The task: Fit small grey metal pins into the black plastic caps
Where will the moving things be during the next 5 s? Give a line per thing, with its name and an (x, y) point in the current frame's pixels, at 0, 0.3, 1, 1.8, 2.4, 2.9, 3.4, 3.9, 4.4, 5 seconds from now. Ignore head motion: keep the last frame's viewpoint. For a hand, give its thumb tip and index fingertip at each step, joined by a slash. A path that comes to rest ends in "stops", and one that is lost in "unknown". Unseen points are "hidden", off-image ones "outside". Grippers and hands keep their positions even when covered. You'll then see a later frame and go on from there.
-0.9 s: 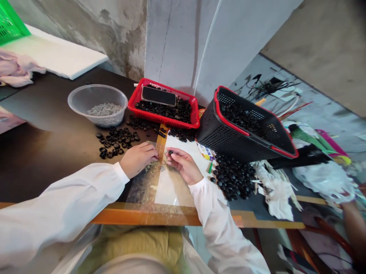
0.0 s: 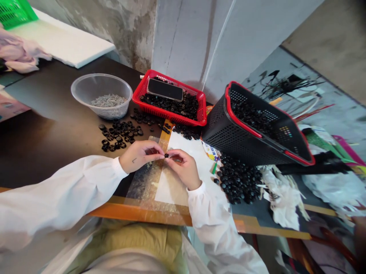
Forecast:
left hand: (165, 156)/(162, 155) (165, 157)/(162, 153) (147, 134)/(144, 126) (152, 138)/(153, 135) (162, 158)/(161, 150) (163, 159)/(162, 150) (165, 160)/(162, 153) (165, 158)/(162, 151) (165, 160)/(161, 152) (160, 150)/(158, 135)

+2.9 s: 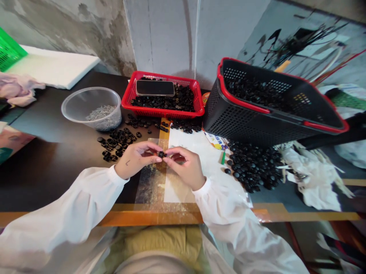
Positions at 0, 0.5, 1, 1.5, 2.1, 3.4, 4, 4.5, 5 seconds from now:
black plastic cap: hidden hidden hidden hidden hidden (192, 133) (175, 142) (165, 151) (163, 155)
left hand: (163, 160)/(161, 151) (165, 160)/(162, 153) (165, 158)/(161, 151) (165, 161)/(161, 153) (158, 151)/(153, 137) (166, 164)/(167, 164) (163, 154)/(163, 151) (163, 155)/(161, 145) (161, 158)/(161, 143)
right hand: (164, 159)/(164, 153) (163, 158)/(165, 155) (165, 157)/(163, 150) (165, 157)/(164, 149) (167, 157)/(162, 152) (193, 135)/(191, 130) (176, 143)/(176, 139) (164, 155)/(165, 148) (164, 157)/(162, 152)

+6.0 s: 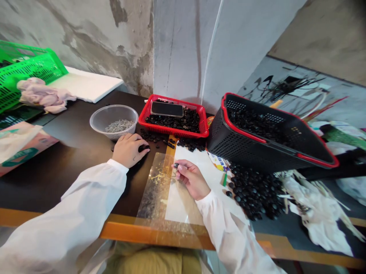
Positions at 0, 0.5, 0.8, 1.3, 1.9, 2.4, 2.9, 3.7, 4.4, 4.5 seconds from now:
black plastic cap: (176, 165) (172, 166) (169, 166) (168, 167) (168, 167) (168, 169) (169, 171) stops
left hand: (149, 149)/(148, 145) (166, 169)/(168, 163) (166, 169)/(169, 163) (167, 170)/(170, 164) (167, 171)/(171, 165) (171, 173)/(169, 166) (169, 175)/(170, 168) stops
right hand: (178, 167)/(177, 164) (171, 169)/(172, 165) (171, 169)/(171, 165) (170, 170)/(170, 166) (170, 170)/(171, 165) (171, 171)/(170, 167) (169, 173)/(172, 169) (167, 175)/(172, 175) (167, 176)/(172, 170) (167, 177)/(171, 166)

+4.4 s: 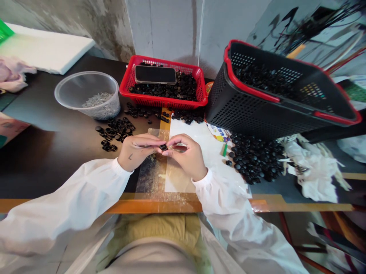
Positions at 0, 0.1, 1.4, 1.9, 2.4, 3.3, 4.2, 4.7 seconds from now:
black plastic cap: (164, 147) (163, 147) (181, 137) (237, 143) hidden hidden hidden hidden
left hand: (163, 150)/(164, 142) (163, 150)/(165, 144) (153, 137)/(157, 138) (160, 152)/(166, 150) (162, 146)/(161, 148) (158, 136)/(156, 127) (160, 140)/(158, 131) (159, 139)/(155, 130)
right hand: (162, 151)/(167, 145) (162, 153)/(165, 141) (178, 142)/(178, 135) (243, 146)/(240, 140) (217, 131)/(214, 124) (167, 138)/(165, 133) (163, 140)/(163, 135) (163, 141)/(162, 135)

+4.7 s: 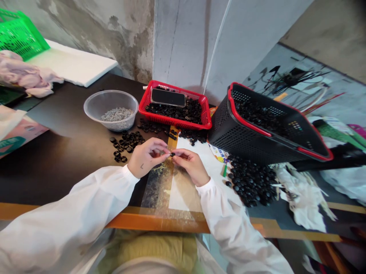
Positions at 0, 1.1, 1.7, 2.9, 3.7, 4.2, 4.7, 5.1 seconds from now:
black plastic cap: (172, 154) (174, 155) (177, 152) (166, 159) (167, 157) (168, 158) stops
left hand: (169, 155)/(165, 147) (170, 157)/(166, 148) (142, 141)/(133, 138) (168, 164)/(166, 157) (167, 160)/(167, 152) (167, 159)/(167, 154) (167, 161)/(168, 155) (166, 161)/(170, 156)
right hand: (172, 158)/(172, 151) (173, 158)/(172, 152) (179, 155)/(177, 150) (170, 162)/(165, 157) (169, 161)/(170, 153) (169, 160)/(171, 157) (167, 163)/(171, 160) (166, 166)/(168, 152)

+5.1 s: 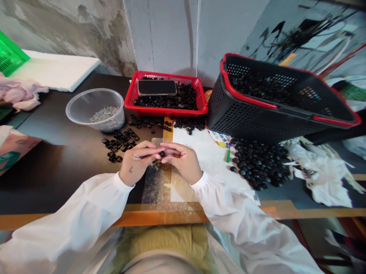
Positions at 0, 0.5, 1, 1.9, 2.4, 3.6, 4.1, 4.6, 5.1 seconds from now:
black plastic cap: (162, 154) (163, 158) (182, 148) hidden hidden hidden hidden hidden hidden
black plastic cap: hidden hidden hidden (190, 133) (177, 142) (166, 152) (166, 156) (166, 153) (174, 144)
left hand: (160, 155)/(163, 149) (162, 159)/(164, 154) (149, 144)/(151, 133) (172, 167)/(174, 167) (166, 153)/(169, 151) (166, 157)/(164, 151) (165, 160)/(164, 149) (164, 155)/(164, 151) (147, 140)/(143, 133)
right hand: (160, 160)/(160, 145) (163, 160)/(160, 151) (180, 151)/(179, 142) (188, 136)/(189, 131) (176, 146)/(176, 135) (168, 158)/(164, 140) (167, 160)/(157, 149) (165, 156)/(166, 151) (175, 146)/(176, 142)

